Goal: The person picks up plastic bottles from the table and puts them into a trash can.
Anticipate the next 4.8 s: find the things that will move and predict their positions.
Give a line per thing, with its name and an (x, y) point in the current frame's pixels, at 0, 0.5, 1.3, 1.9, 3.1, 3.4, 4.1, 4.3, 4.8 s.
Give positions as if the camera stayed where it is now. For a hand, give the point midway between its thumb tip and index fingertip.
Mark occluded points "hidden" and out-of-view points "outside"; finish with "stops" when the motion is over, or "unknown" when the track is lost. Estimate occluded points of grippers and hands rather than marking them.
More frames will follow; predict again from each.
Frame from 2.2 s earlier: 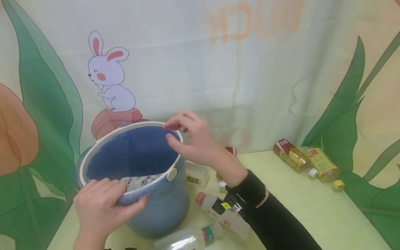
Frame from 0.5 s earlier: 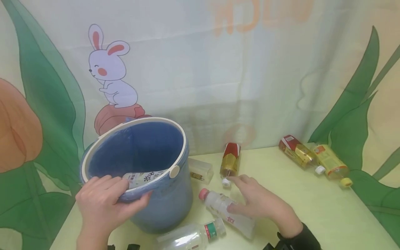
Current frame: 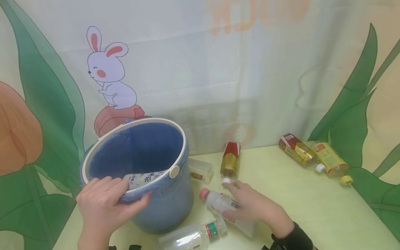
white bottle with pink cap: (229, 211) (229, 211) (228, 209) (230, 206) (233, 206) (236, 200) (245, 177) (241, 165) (215, 137)
right hand: (217, 190) (216, 191) (216, 194) (218, 192) (222, 192) (225, 190) (232, 167) (230, 158) (208, 135)

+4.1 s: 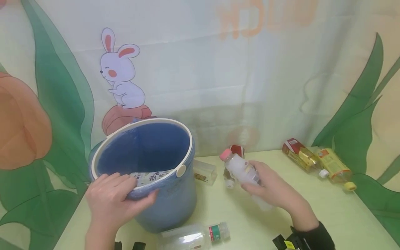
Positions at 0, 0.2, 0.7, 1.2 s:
white bottle with pink cap: (248, 178) (245, 166) (221, 138) (178, 103)
right hand: (235, 169) (233, 159) (213, 135) (181, 108)

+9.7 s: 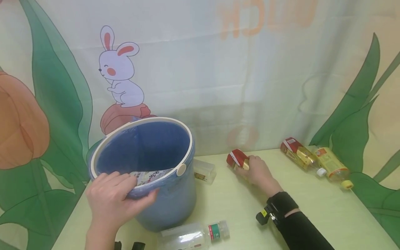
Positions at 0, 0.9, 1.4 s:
red and gold labeled bottle: (243, 164) (238, 126) (222, 108)
right hand: (233, 160) (228, 127) (216, 110)

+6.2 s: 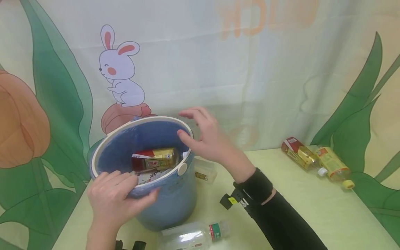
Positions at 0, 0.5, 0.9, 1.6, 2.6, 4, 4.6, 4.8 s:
clear bottle with green and white label: (194, 235) (194, 235) (194, 235) (194, 235) (194, 237) (204, 235) (227, 210) (236, 196)
right hand: (178, 124) (211, 143) (212, 169) (190, 214) (181, 229) (192, 226) (210, 200) (217, 187)

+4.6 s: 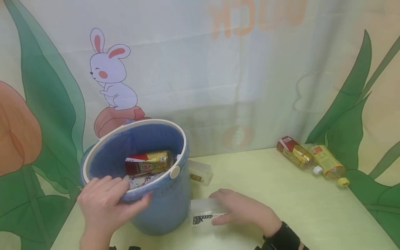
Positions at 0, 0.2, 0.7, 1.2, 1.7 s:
clear bottle with green and white label: (222, 211) (230, 197) (236, 173) (237, 139) hidden
right hand: (206, 201) (213, 188) (223, 166) (226, 134) unknown

